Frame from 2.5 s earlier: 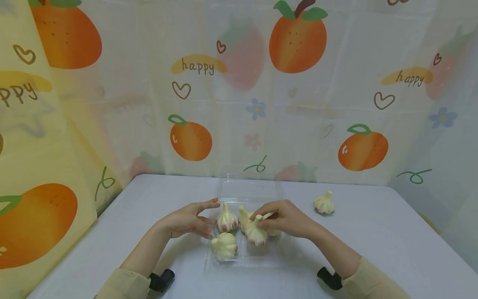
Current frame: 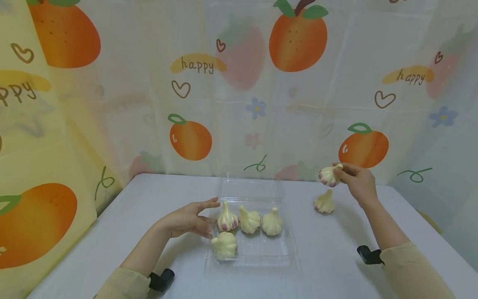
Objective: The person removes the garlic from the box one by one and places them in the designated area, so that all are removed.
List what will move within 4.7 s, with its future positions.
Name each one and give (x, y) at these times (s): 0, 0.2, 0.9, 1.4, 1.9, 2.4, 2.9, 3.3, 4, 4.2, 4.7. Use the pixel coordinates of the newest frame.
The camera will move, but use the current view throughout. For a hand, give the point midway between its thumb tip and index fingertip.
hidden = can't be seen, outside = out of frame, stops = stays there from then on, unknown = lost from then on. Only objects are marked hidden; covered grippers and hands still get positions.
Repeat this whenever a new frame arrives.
purple-streaked garlic bulb: (329, 176) (338, 176) (346, 188) (345, 193) (346, 198) (346, 202) stops
right hand: (329, 166) (338, 167) (344, 179) (343, 183) (344, 188) (345, 192) (344, 194) (344, 195) (341, 190) (347, 179) (340, 170)

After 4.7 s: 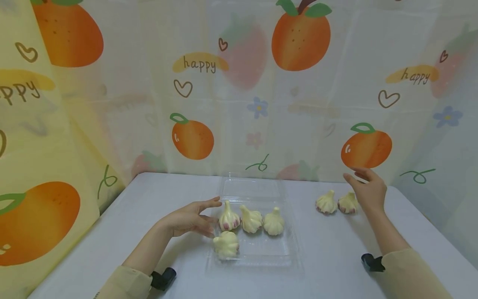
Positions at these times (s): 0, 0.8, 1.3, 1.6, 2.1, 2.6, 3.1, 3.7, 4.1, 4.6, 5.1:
right hand: (342, 170) (293, 180) (265, 198) (252, 211) (234, 228) (222, 236) (219, 238) (216, 241) (218, 244) (221, 244) (223, 243)

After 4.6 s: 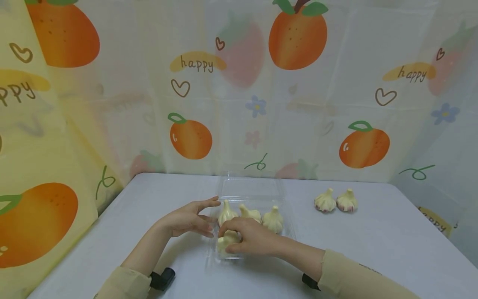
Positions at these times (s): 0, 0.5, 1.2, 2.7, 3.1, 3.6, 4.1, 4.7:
white garlic bulb: (229, 243) (232, 242) (238, 237) (279, 181) (291, 176) (307, 172) (325, 170) (347, 170)
right hand: (219, 243) (222, 242) (228, 235) (271, 178) (285, 172) (301, 167) (319, 164) (343, 164)

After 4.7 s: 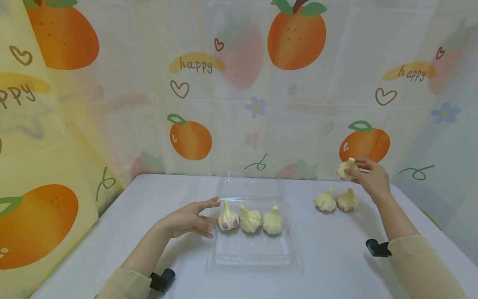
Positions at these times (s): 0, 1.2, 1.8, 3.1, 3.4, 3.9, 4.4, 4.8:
white garlic bulb: (347, 170) (369, 185) (370, 195) (369, 200) stops
right hand: (343, 164) (367, 179) (367, 189) (367, 194) (366, 195) (368, 190) (367, 175) (352, 167)

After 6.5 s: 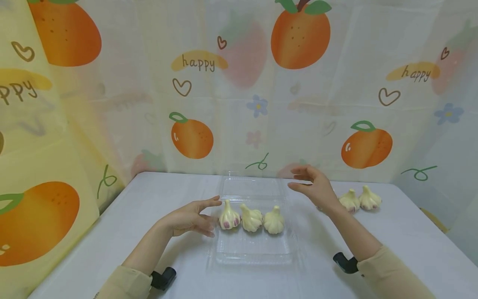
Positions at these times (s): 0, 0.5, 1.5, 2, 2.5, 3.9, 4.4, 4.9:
white garlic bulb: (274, 221) (274, 221) (274, 221) (274, 221) (274, 222) (275, 217) (277, 213) (280, 209)
right hand: (286, 177) (272, 188) (261, 209) (265, 211) (269, 215) (270, 209) (273, 204) (277, 199)

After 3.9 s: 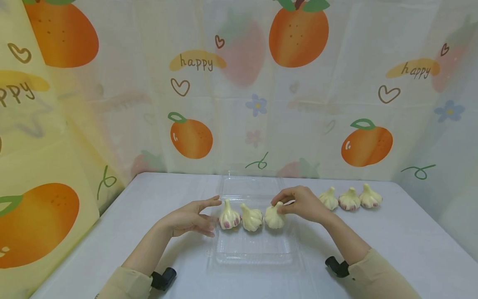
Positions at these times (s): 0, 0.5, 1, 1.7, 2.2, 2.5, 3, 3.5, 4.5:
white garlic bulb: (275, 217) (277, 212) (280, 208) (287, 204) (297, 202) (303, 202) (311, 205) (323, 208) (339, 218)
right hand: (270, 208) (272, 204) (276, 199) (285, 195) (295, 193) (301, 194) (309, 196) (320, 199) (334, 206)

